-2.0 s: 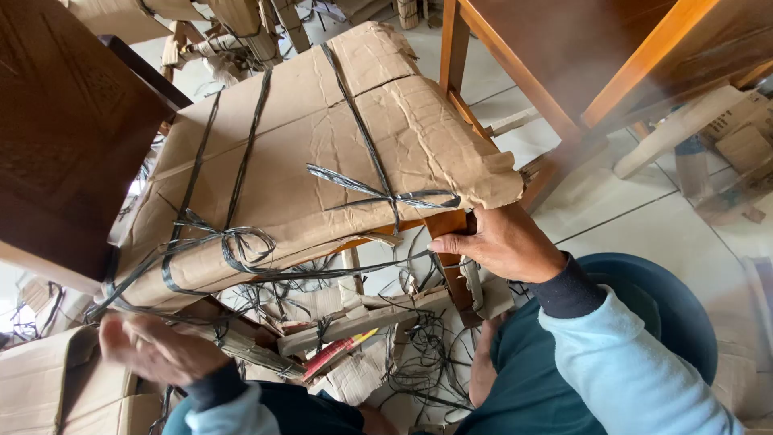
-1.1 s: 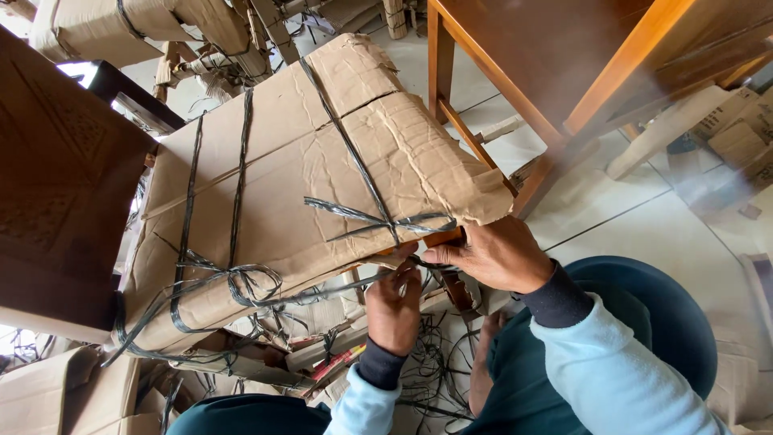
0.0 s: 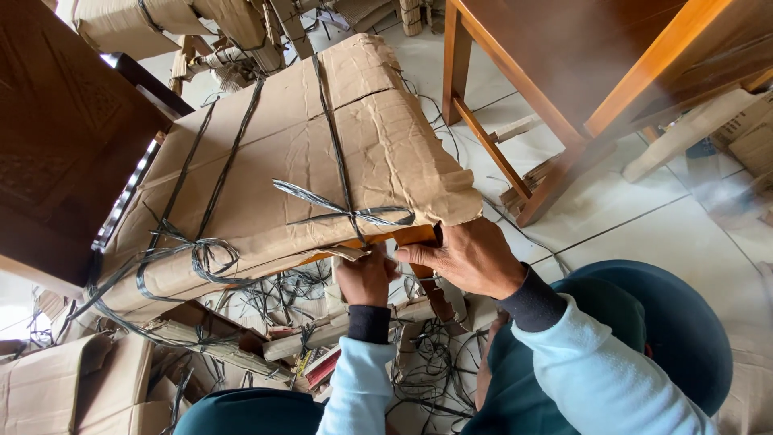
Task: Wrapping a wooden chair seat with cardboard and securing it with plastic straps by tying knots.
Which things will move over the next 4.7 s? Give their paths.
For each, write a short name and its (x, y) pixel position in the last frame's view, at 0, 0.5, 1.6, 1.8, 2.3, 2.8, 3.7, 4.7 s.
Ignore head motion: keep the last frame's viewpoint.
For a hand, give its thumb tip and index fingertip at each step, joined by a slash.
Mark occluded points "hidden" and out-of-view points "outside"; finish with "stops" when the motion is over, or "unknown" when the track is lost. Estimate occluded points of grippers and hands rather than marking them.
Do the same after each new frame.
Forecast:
dark wooden chair with cardboard-wrapped seat: (273, 175) (273, 173) (275, 172) (275, 175) (272, 173) (273, 182) (268, 184) (253, 186)
long black plastic strap: (384, 254) (150, 336) (389, 248) (390, 247) (389, 246) (446, 245) (455, 233) (463, 208)
left hand: (379, 244)/(381, 256) (403, 250)/(406, 239) (378, 266)/(389, 251) (383, 246)/(375, 244) (446, 275)/(433, 242) (450, 270)/(437, 267) (439, 277)/(430, 271) (413, 269)/(389, 246)
right hand: (398, 249)/(422, 211) (398, 249)/(422, 213) (395, 246)/(428, 222) (394, 248)/(428, 222) (399, 252)/(427, 214) (441, 254)/(454, 248) (448, 219)/(447, 226) (493, 184)/(486, 199)

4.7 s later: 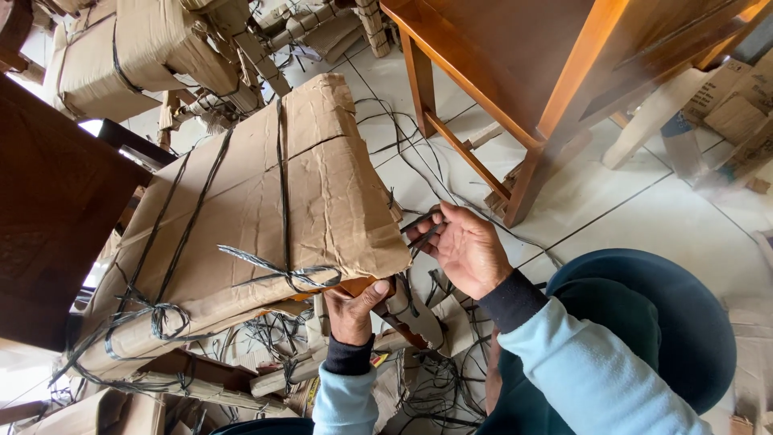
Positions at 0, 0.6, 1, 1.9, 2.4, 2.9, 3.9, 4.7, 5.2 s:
dark wooden chair with cardboard-wrapped seat: (230, 224) (230, 228) (235, 230) (273, 249) (264, 257) (249, 269) (248, 283) (250, 264) (250, 264)
long black plastic strap: (420, 226) (421, 197) (439, 196) (409, 222) (347, 266) (350, 297) (339, 297) (199, 289) (170, 258)
left hand: (388, 288)/(365, 267) (386, 290)/(363, 267) (397, 296)/(374, 272) (452, 387)/(441, 378) unknown
right hand: (445, 200)/(442, 214) (478, 178)/(455, 171) (519, 147)/(477, 152) (418, 212)/(403, 222) (351, 277)/(347, 283) (353, 307)/(357, 299) (367, 299)/(371, 298) (360, 296)/(365, 296) (446, 210)/(450, 238)

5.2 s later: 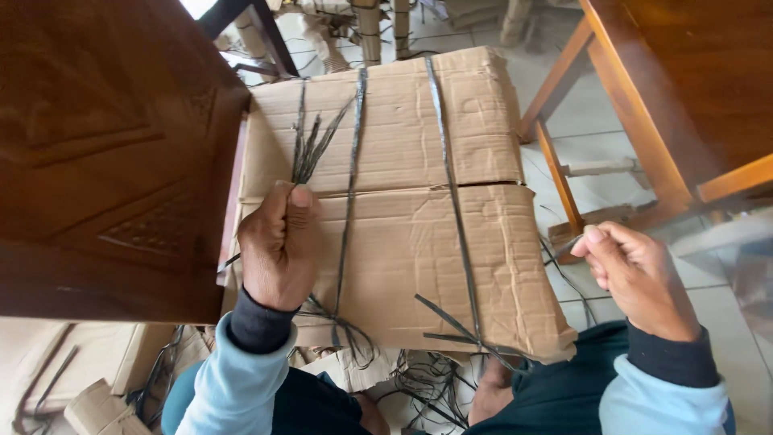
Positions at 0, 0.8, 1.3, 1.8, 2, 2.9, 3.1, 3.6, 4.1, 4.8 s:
long black plastic strap: (302, 175) (343, 251) (363, 259) (372, 259) (377, 255) (380, 261) (382, 261) (381, 265) (382, 262) (381, 269)
left hand: (306, 192)/(316, 217) (455, 224)/(446, 229) (487, 241)/(479, 245) (489, 236)/(484, 244) (496, 234)/(486, 243) (506, 266)/(510, 252) (514, 272)/(512, 257) (517, 253)/(511, 255) (518, 242)/(515, 230) (519, 265)/(517, 255)
right hand: (590, 233)/(579, 260) (554, 270)/(557, 279) (542, 259)/(540, 271) (534, 247)/(539, 263) (528, 242)/(536, 260) (512, 245)/(525, 252) (515, 246)/(526, 253) (519, 262)/(520, 255) (538, 241)/(535, 252) (531, 244)/(529, 252)

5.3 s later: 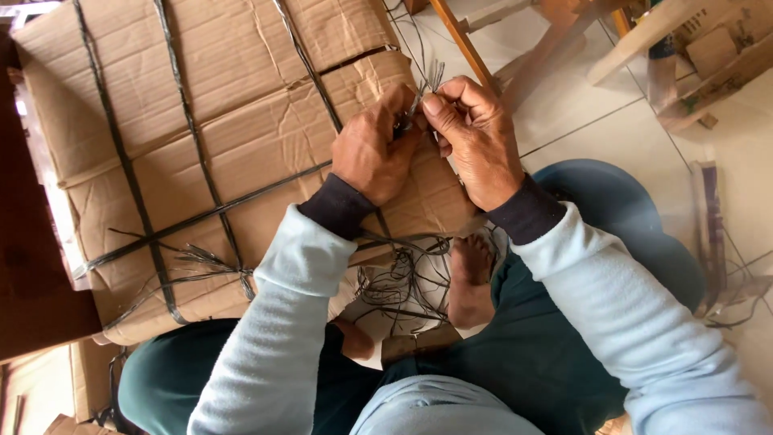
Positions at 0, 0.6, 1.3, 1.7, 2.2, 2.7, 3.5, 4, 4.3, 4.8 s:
long black plastic strap: (272, 186) (269, 177) (303, 160) (309, 157) (320, 144) (318, 141) (312, 144) (280, 157) (279, 169) (278, 173)
short thin piece of black plastic strap: hidden hidden hidden hidden hidden (589, 159) (675, 121) (676, 71) (472, 53) (438, 110)
left hand: (419, 126)/(408, 120) (422, 113)/(406, 107) (403, 111)/(402, 117) (405, 112)/(405, 113) (407, 106)/(405, 107) (405, 108)/(404, 107) (408, 104)/(409, 101) (430, 96)/(423, 89) (429, 94)/(430, 100) (436, 89)/(435, 97)
right hand: (429, 105)/(430, 108) (436, 136)/(430, 110) (450, 146)/(459, 116) (522, 142)/(512, 132) (595, 188)/(582, 191) (590, 163)/(584, 165) (675, 138)/(665, 139) (670, 99)/(649, 99) (491, 68)/(473, 37) (452, 128)/(447, 124)

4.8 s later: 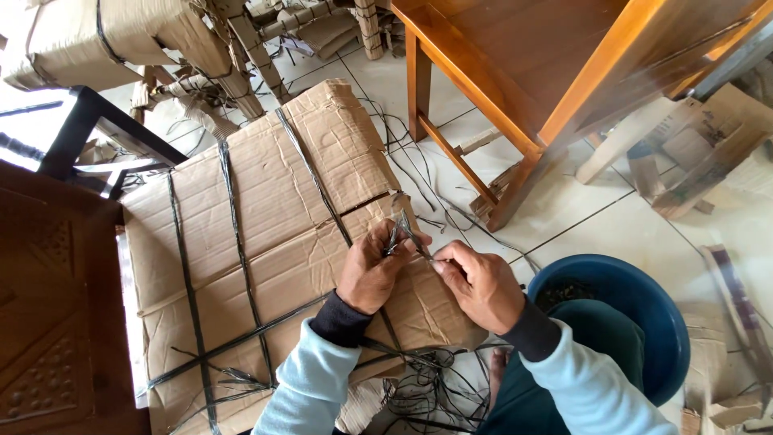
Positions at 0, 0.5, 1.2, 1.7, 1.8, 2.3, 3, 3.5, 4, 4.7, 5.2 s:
short thin piece of black plastic strap: (425, 254) (438, 262) (451, 264) (474, 249) (466, 260) (429, 222) (427, 240) (428, 247) (424, 241) (426, 257) (433, 232)
left hand: (420, 240)/(420, 245) (419, 228)/(411, 235) (404, 222)/(403, 230) (409, 225)/(408, 233) (412, 224)/(411, 232) (419, 227)/(420, 237) (422, 229)/(423, 241) (419, 225)/(422, 239) (422, 223)/(422, 230) (442, 239)/(436, 244) (436, 234)/(437, 228)
right hand: (440, 266)/(436, 263) (457, 275)/(456, 277) (491, 278)/(476, 266) (548, 209)/(532, 217) (503, 225)/(492, 230) (426, 226)/(423, 225) (430, 226)/(427, 224) (435, 226)/(430, 231) (428, 242)/(425, 244) (434, 233)/(420, 217) (436, 216)/(441, 221)

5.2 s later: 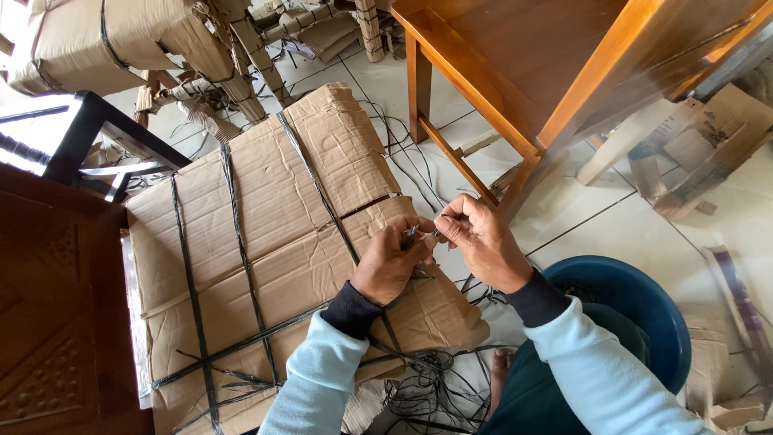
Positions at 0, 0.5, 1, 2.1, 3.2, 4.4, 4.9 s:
long black plastic strap: (290, 321) (295, 314) (292, 311) (287, 313) (294, 304) stops
short thin piece of black plastic strap: (432, 236) (445, 230) (439, 233) (470, 223) (471, 222) (470, 212) (461, 214)
left hand: (436, 238)/(437, 232) (433, 247)/(437, 248) (443, 245)/(445, 242) (458, 237)/(461, 230) (459, 230)/(455, 234) (457, 227)/(459, 224) (460, 218)/(460, 224)
right hand: (436, 220)/(440, 225) (454, 207)/(448, 223) (443, 220)/(447, 232) (480, 199)/(481, 220) (497, 207)/(486, 219) (486, 205)/(476, 203) (461, 225)/(453, 221)

